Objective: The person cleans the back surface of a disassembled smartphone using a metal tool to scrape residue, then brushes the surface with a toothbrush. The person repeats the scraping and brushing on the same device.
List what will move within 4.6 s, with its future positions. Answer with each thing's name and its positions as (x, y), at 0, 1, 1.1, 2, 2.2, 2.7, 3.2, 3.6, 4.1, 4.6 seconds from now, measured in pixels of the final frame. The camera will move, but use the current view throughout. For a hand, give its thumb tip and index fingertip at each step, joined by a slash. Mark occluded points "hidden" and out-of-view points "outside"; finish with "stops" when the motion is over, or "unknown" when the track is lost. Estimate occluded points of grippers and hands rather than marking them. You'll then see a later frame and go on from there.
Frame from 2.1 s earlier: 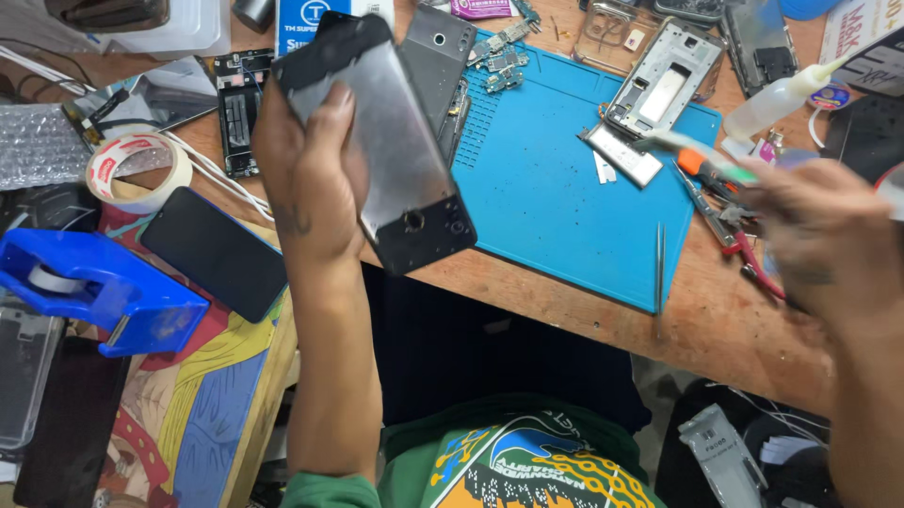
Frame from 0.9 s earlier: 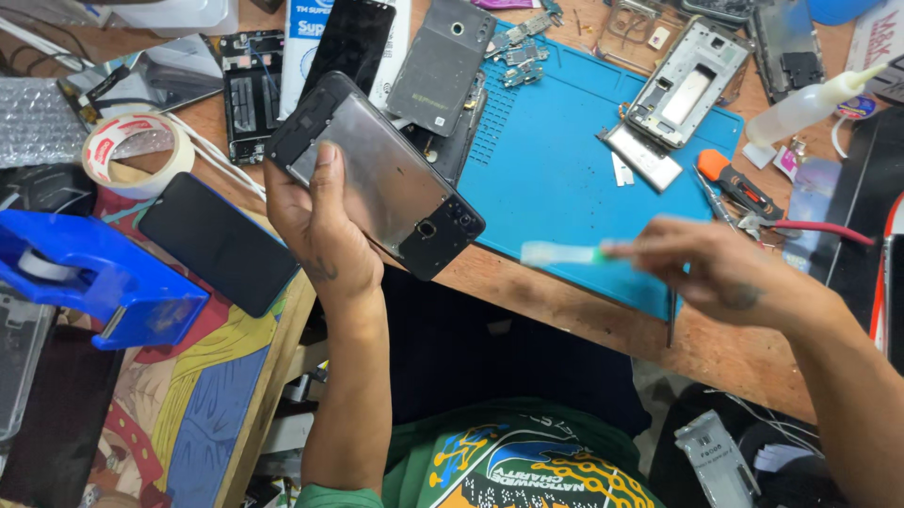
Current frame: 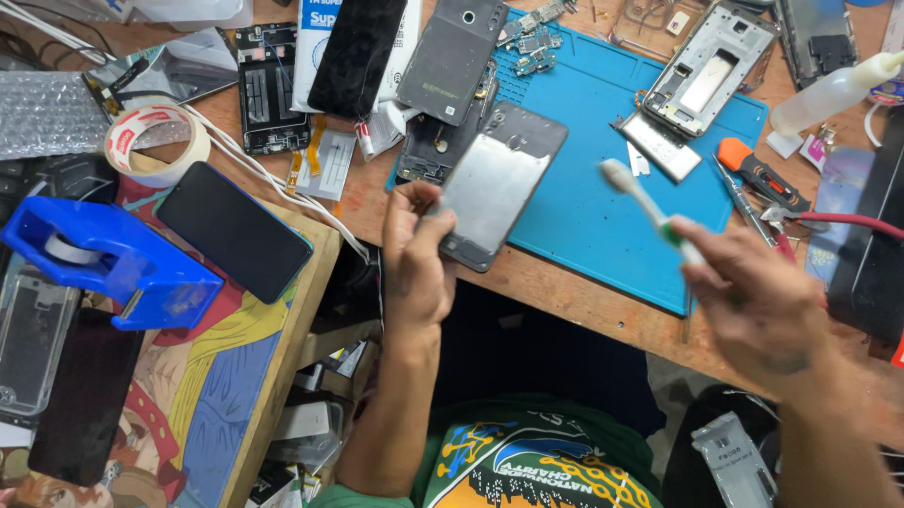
black smartphone with exposed silver back plate: (496, 183) (519, 226) (523, 226) (544, 213) (539, 220) (545, 225) (532, 211) (542, 225) (587, 269) (530, 197)
white and green toothbrush: (668, 233) (645, 223) (679, 196) (548, 291) (603, 209) (658, 171) (664, 214) (648, 202) (611, 158) (615, 232)
left hand: (448, 205)/(436, 177) (468, 255)/(476, 208) (476, 256)/(474, 204) (510, 275)/(501, 204) (505, 273)/(500, 209) (502, 277)/(498, 214) (488, 266)/(481, 203) (493, 277)/(488, 217) (579, 304)/(590, 269) (504, 187)/(548, 168)
right hand: (683, 281)/(677, 233) (665, 256)/(656, 232) (692, 240)/(687, 213) (603, 292)/(579, 264) (626, 251)/(609, 217) (675, 211)/(671, 168) (681, 249)/(677, 207) (659, 237)/(669, 187) (622, 211)/(617, 167) (630, 265)/(617, 224)

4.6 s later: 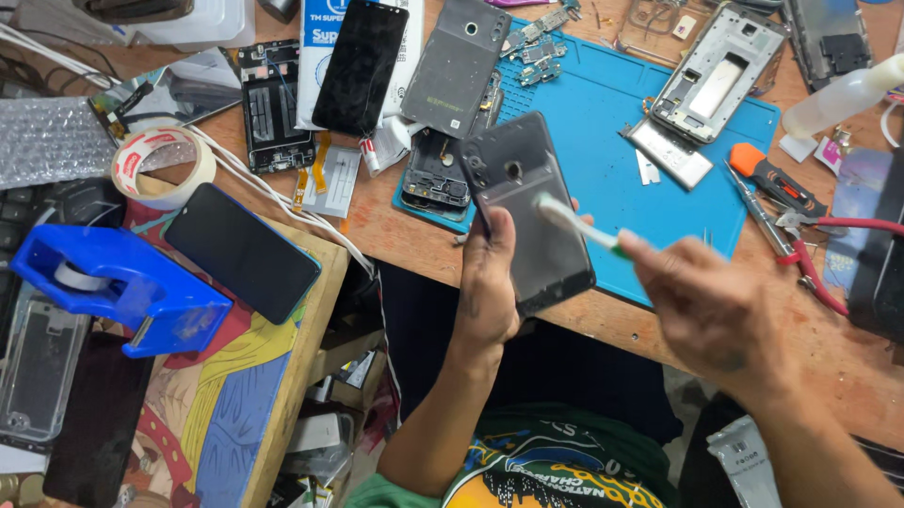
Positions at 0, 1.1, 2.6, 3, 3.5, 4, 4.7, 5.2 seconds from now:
black smartphone with exposed silver back plate: (528, 214) (511, 204) (493, 206) (522, 224) (502, 230) (494, 235) (542, 203) (542, 200)
white and green toothbrush: (616, 246) (788, 260) (674, 329) (675, 264) (625, 243) (632, 176) (695, 217) (771, 215)
left hand: (502, 207)/(545, 184) (484, 197)/(518, 165) (482, 202)/(504, 182) (506, 217)/(530, 192) (485, 226)/(510, 197) (475, 231)/(502, 197) (531, 198)/(555, 171) (529, 190)/(554, 166)
right hand: (632, 278)/(617, 238) (799, 289)/(808, 262) (726, 340)/(702, 303) (711, 282)/(697, 250) (679, 238)/(657, 207) (655, 196)/(642, 169) (719, 246)/(700, 218) (789, 251)/(791, 217)

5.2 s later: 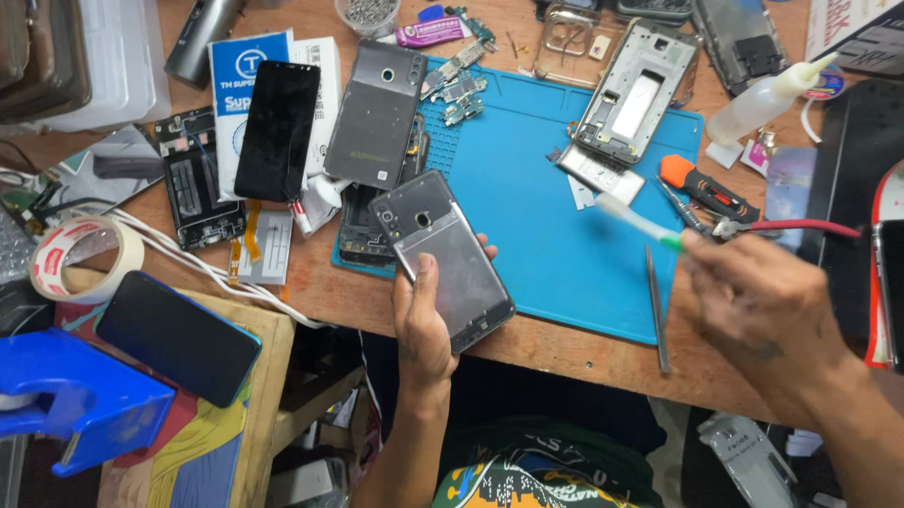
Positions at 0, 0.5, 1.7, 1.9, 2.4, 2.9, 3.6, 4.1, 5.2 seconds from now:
black smartphone with exposed silver back plate: (444, 260) (441, 255) (527, 234) (521, 225) (511, 232) (529, 256) (524, 249) (531, 242) (518, 242)
white and green toothbrush: (671, 241) (730, 172) (704, 201) (697, 218) (695, 227) stops
silver precision screwdriver with red cap: (681, 209) (681, 209) (681, 209) (678, 192) (671, 150) (645, 203) (625, 229) (592, 259) (516, 278)
left hand: (425, 254)/(453, 222) (418, 252)/(450, 218) (535, 223)/(500, 198) (534, 271)/(491, 189) (509, 287)/(486, 197) (511, 312)/(517, 206) (472, 324)/(479, 224) (469, 301)/(483, 235) (462, 303)/(470, 250)
right hand: (691, 276)/(686, 244) (744, 209)/(751, 192) (679, 235)/(703, 235) (704, 227)/(722, 229) (692, 187)/(691, 157) (648, 207)/(651, 193) (611, 243)/(650, 185) (580, 276)/(625, 211) (517, 285)/(541, 240)

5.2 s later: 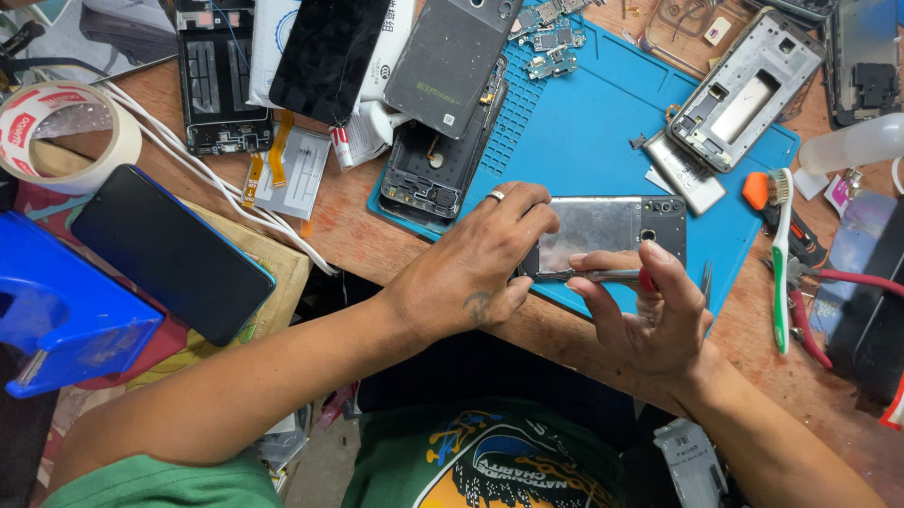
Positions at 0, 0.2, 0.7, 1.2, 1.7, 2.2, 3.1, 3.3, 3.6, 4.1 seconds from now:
silver precision screwdriver with red cap: (600, 277) (584, 277) (551, 281) (562, 269) (576, 283) (576, 276) (613, 266) (624, 265) (724, 232) (800, 207)
left hand: (520, 288)/(548, 232) (522, 286)/(549, 229) (517, 281)/(541, 229) (525, 281)/(550, 222) (531, 285)/(548, 236) (530, 284)/(541, 245) (544, 284)/(542, 259) (555, 274)/(548, 264) (565, 213)/(569, 209) (617, 62)/(633, 60)
right hand: (580, 280)/(651, 244) (570, 277)/(623, 251) (553, 300)/(578, 268) (567, 294)/(581, 266) (573, 296)/(589, 274) (585, 304)/(594, 271) (630, 272)/(666, 233) (636, 271)/(675, 234) (738, 238)/(833, 205) (808, 218)/outside

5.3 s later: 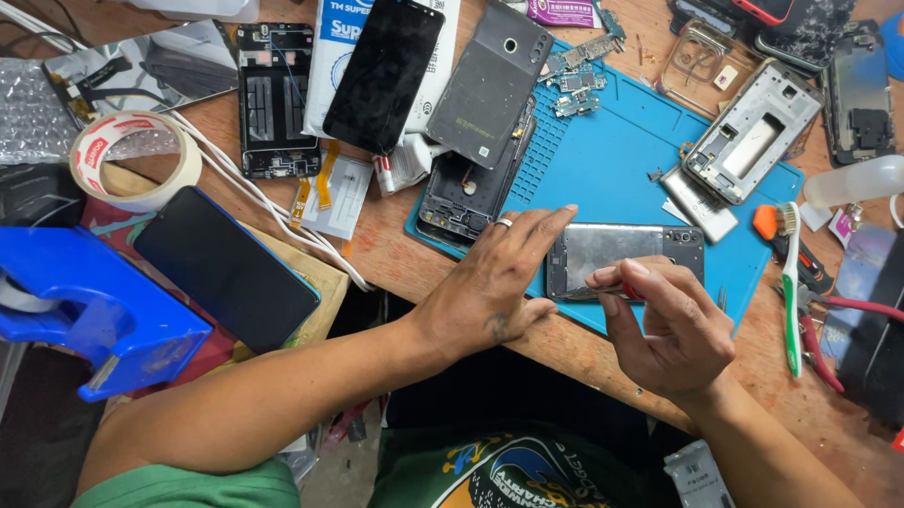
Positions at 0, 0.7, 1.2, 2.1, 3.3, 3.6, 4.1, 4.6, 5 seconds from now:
silver precision screwdriver with red cap: (600, 291) (584, 302) (576, 303) (584, 297) (589, 299) (613, 291) stops
left hand: (550, 313)/(570, 204) (546, 308)/(565, 206) (549, 311)/(566, 211) (553, 303)/(566, 220) (554, 305)/(569, 224) (554, 310)/(571, 226) (556, 313)/(568, 249) stops
right hand: (608, 291)/(628, 262) (587, 309)/(610, 292) (574, 319)/(595, 292) (587, 312)/(608, 287) (586, 313)/(611, 287) (619, 297)/(654, 264) (613, 298)/(646, 266) (611, 301)/(640, 270) (609, 301)/(635, 270)

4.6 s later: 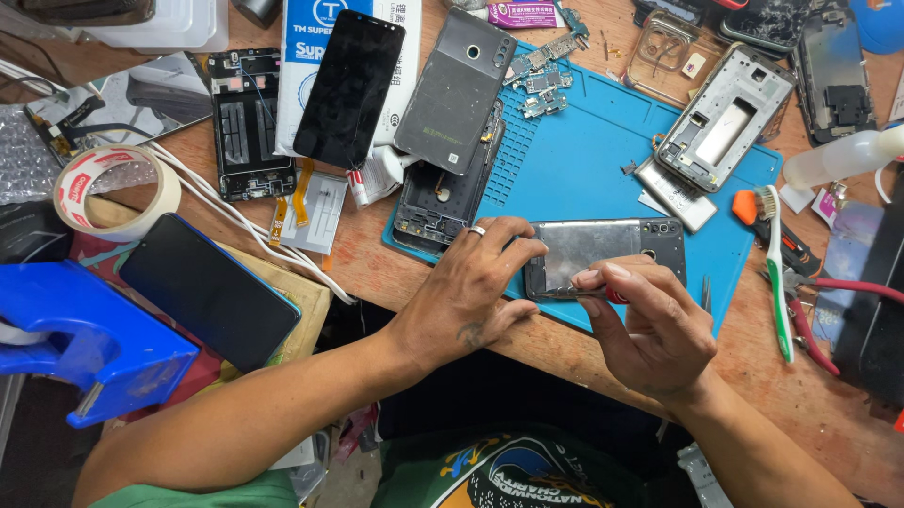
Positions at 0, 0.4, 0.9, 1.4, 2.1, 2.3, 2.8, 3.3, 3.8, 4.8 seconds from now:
silver precision screwdriver with red cap: (583, 292) (584, 290) (603, 280) (755, 226) (724, 236) (649, 251) (590, 256) (585, 255) (551, 274) (576, 269)
left hand: (533, 317)/(540, 251) (533, 316)/(541, 252) (543, 297)/(534, 283) (598, 152)/(597, 156) (597, 182)/(591, 162) (554, 321)/(554, 216) (541, 309)/(541, 211) stops
right hand: (585, 299)/(608, 266) (585, 298)/(604, 266) (613, 284)/(648, 247) (772, 240)/(870, 214) (731, 249)/(809, 220) (652, 254)/(703, 218) (600, 258)/(624, 225) (595, 260)/(620, 228) (547, 274)/(562, 249) (572, 283)/(590, 255)

